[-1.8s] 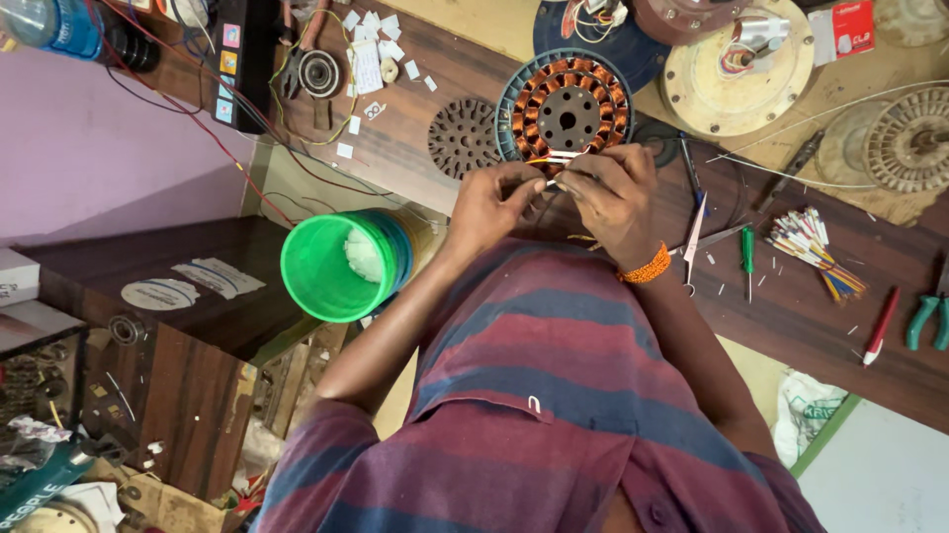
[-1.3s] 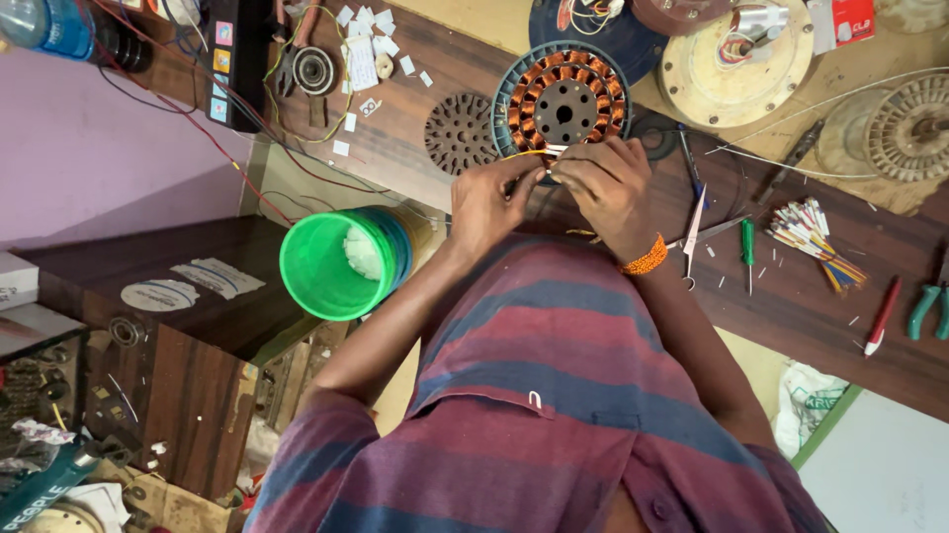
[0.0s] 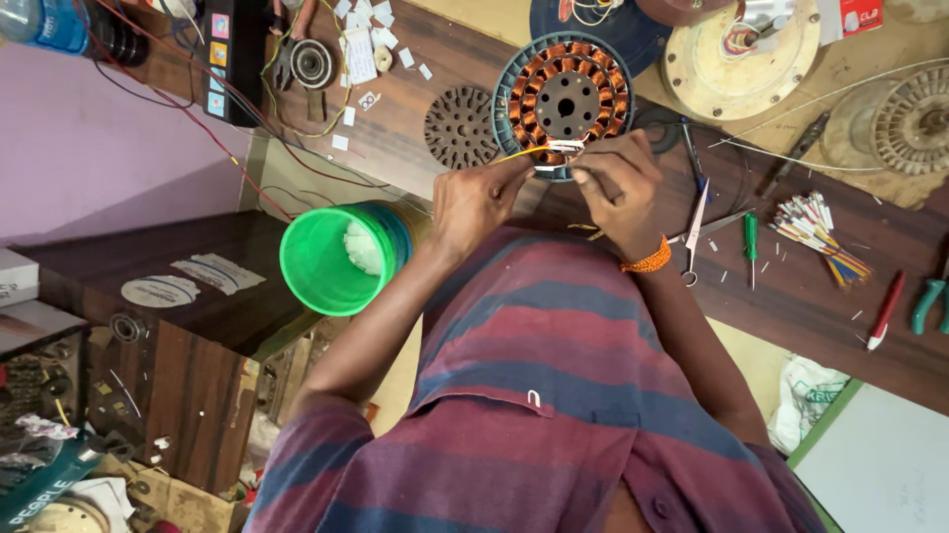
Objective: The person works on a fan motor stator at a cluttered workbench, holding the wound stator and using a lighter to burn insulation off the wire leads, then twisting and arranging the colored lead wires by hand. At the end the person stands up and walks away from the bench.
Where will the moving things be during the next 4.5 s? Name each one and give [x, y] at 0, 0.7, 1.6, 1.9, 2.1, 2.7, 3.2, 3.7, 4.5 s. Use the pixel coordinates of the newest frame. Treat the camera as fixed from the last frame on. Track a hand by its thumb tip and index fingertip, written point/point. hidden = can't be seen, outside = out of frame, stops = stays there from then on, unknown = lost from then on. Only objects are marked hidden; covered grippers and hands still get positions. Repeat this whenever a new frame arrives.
colored stator lead wires with white sleeves: [540, 150] [532, 123] [537, 81] [532, 92] [533, 96] [533, 88] [532, 95] [529, 99] [533, 106]
test lead wire with yellow tape: [590, 230] [597, 231] [609, 211] [608, 213] [605, 218] [604, 215] [607, 213] [604, 213] [611, 208]
left hand: [529, 173]/[529, 159] [546, 173]/[567, 144] [546, 150]/[569, 129] [556, 155]/[567, 126] [551, 166]/[565, 135] [532, 150]/[560, 133] [555, 155]/[558, 129] [551, 151]/[569, 133] [534, 153]/[562, 142]
right hand: [575, 168]/[578, 162] [599, 157]/[598, 156] [622, 131]/[615, 131] [623, 132]/[613, 134] [620, 138]/[610, 141] [622, 137]/[613, 138] [634, 140]/[623, 143] [622, 153]/[615, 156] [656, 178]/[644, 177]

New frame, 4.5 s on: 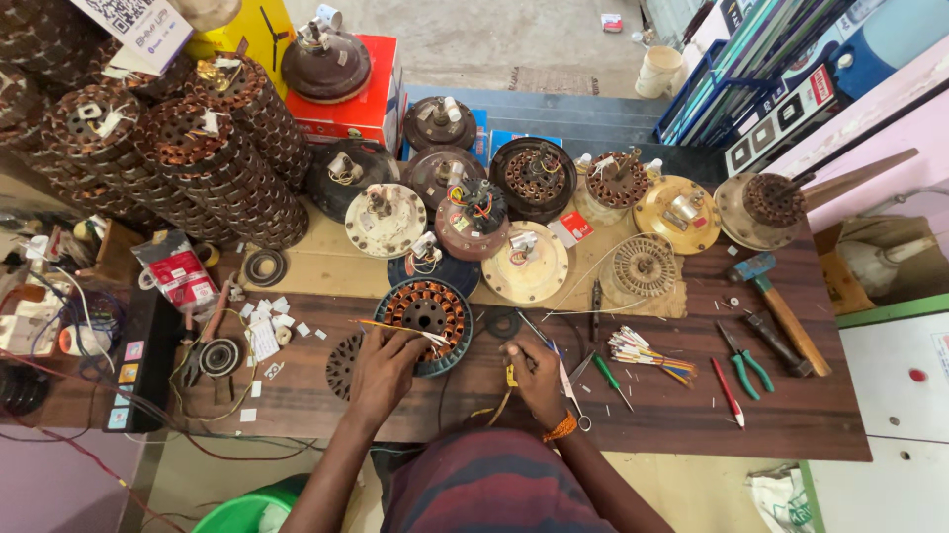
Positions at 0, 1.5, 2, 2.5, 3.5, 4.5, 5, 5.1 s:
steel scissors: [568, 386] [568, 386] [568, 386] [543, 369] [499, 406] [492, 425] [487, 422] [496, 417]

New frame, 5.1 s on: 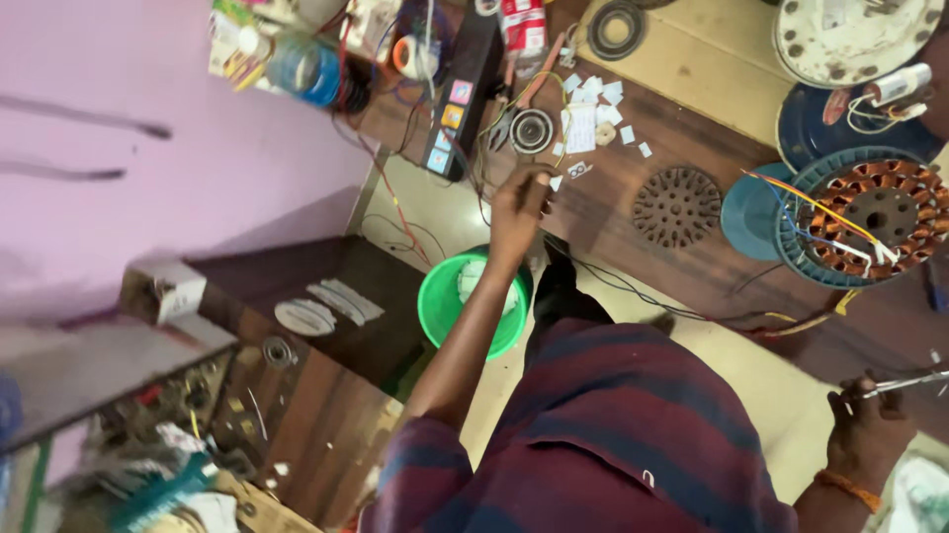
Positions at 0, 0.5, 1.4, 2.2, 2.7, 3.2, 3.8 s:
steel scissors: [908, 383] outside outside outside outside outside outside
left hand: [543, 179]/[551, 176] [635, 382]/[631, 369] [644, 442]/[644, 431] [647, 450]/[646, 440] [644, 459]/[645, 447] [655, 409]/[666, 399] [748, 455]/[753, 449]
right hand: [872, 375]/[873, 371] outside outside outside [940, 493]/outside outside outside

